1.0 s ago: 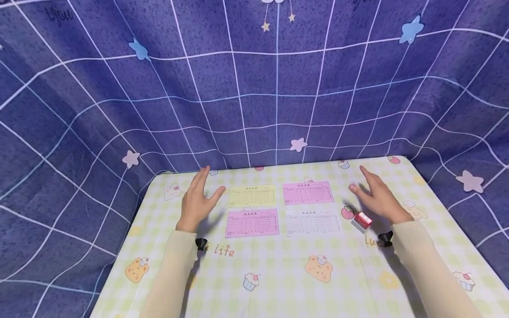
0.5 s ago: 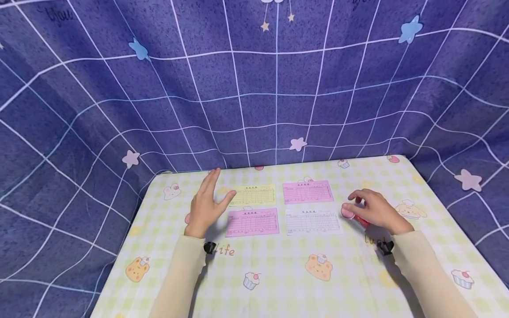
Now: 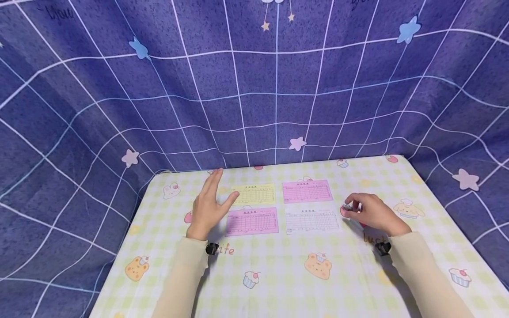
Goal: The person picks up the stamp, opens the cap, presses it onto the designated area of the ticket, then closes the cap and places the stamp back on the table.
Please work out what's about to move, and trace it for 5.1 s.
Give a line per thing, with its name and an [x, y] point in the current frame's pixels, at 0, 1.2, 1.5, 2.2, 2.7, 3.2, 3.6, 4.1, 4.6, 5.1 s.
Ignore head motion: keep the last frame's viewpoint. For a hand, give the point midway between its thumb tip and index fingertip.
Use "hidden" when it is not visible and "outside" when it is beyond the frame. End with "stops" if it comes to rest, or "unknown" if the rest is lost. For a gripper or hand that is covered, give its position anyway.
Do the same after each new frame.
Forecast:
red stamp with pale blue base: [352, 209] [353, 213] [351, 211] [337, 205] [328, 203] [321, 208] [317, 210] [311, 215] [308, 216] [306, 219]
left hand: [225, 181] [242, 190] [247, 193] [257, 199] [268, 206] [273, 208] [277, 212] [282, 215] stops
right hand: [339, 209] [344, 211] [341, 209] [327, 205] [318, 205] [312, 210] [308, 214] [302, 219] [299, 221] [297, 224]

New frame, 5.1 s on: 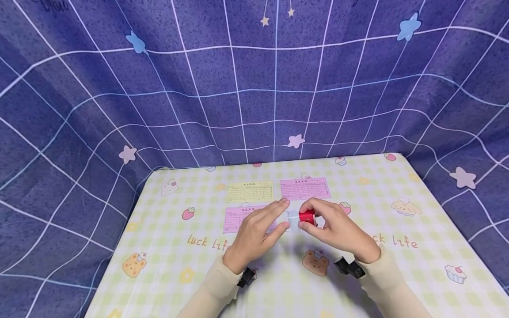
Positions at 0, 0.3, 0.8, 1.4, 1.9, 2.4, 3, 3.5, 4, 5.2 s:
red stamp with pale blue base: [304, 216] [303, 217] [302, 216] [302, 217] [301, 217] [299, 217] [298, 218] [297, 217] [297, 217] [294, 214]
right hand: [295, 221] [295, 221] [293, 221] [290, 220] [288, 222] [289, 222] [287, 223] [288, 222] [288, 221] [285, 216]

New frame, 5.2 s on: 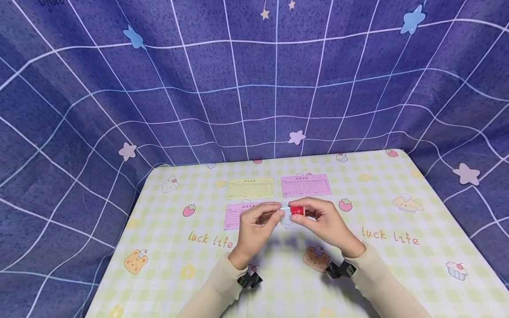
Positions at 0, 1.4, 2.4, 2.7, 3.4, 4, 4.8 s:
red stamp with pale blue base: [294, 211] [293, 211] [293, 207] [295, 207] [301, 199] [312, 193] [319, 188]
pale blue flat stamp cap: hidden hidden [279, 205] [274, 202] [248, 190] [230, 190] [215, 193]
left hand: [276, 211] [276, 211] [273, 206] [270, 203] [245, 189] [226, 186] [212, 188]
right hand: [286, 213] [285, 213] [285, 208] [287, 208] [295, 201] [304, 191] [311, 187]

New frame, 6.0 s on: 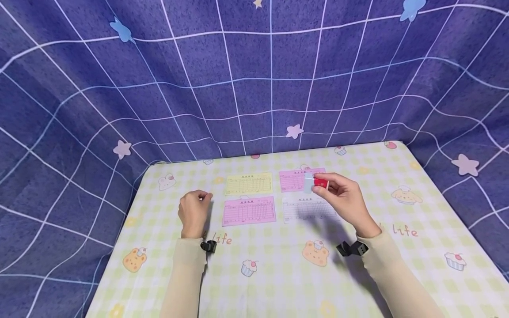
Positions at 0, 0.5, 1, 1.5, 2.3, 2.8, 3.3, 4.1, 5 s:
pale blue flat stamp cap: [211, 199] [210, 204] [209, 207] hidden hidden hidden hidden [205, 207] [205, 207]
left hand: [205, 195] [204, 199] [203, 203] [203, 205] [202, 205] [201, 190] [213, 179] [242, 186] [262, 197]

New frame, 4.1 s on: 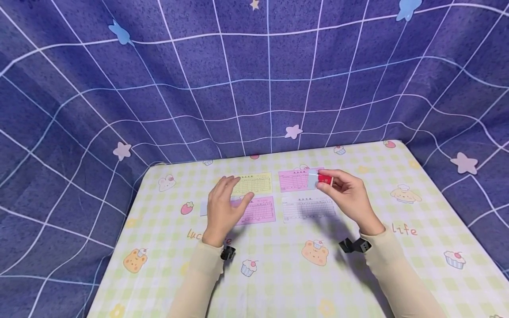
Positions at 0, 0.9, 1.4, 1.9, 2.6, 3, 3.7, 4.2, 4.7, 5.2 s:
red stamp with pale blue base: [321, 179] [322, 179] [321, 179] [321, 180] [321, 179] [321, 179] [321, 179] [325, 176] [328, 175] [332, 180]
left hand: [241, 187] [261, 197] [269, 202] [278, 208] [286, 216] [289, 221] [289, 227] stops
right hand: [314, 179] [314, 179] [314, 179] [314, 179] [314, 179] [314, 178] [314, 179] [318, 176] stops

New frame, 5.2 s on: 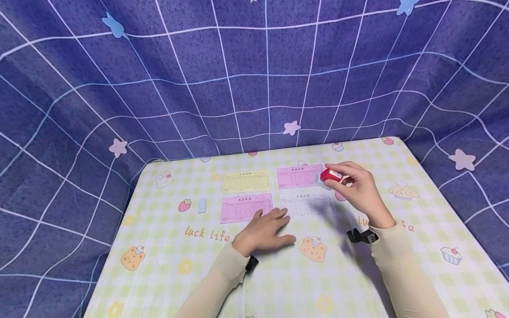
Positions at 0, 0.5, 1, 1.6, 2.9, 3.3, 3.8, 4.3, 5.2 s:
red stamp with pale blue base: [330, 177] [329, 188] [329, 202] [328, 207] stops
right hand: [321, 174] [321, 189] [322, 203] [322, 209] stops

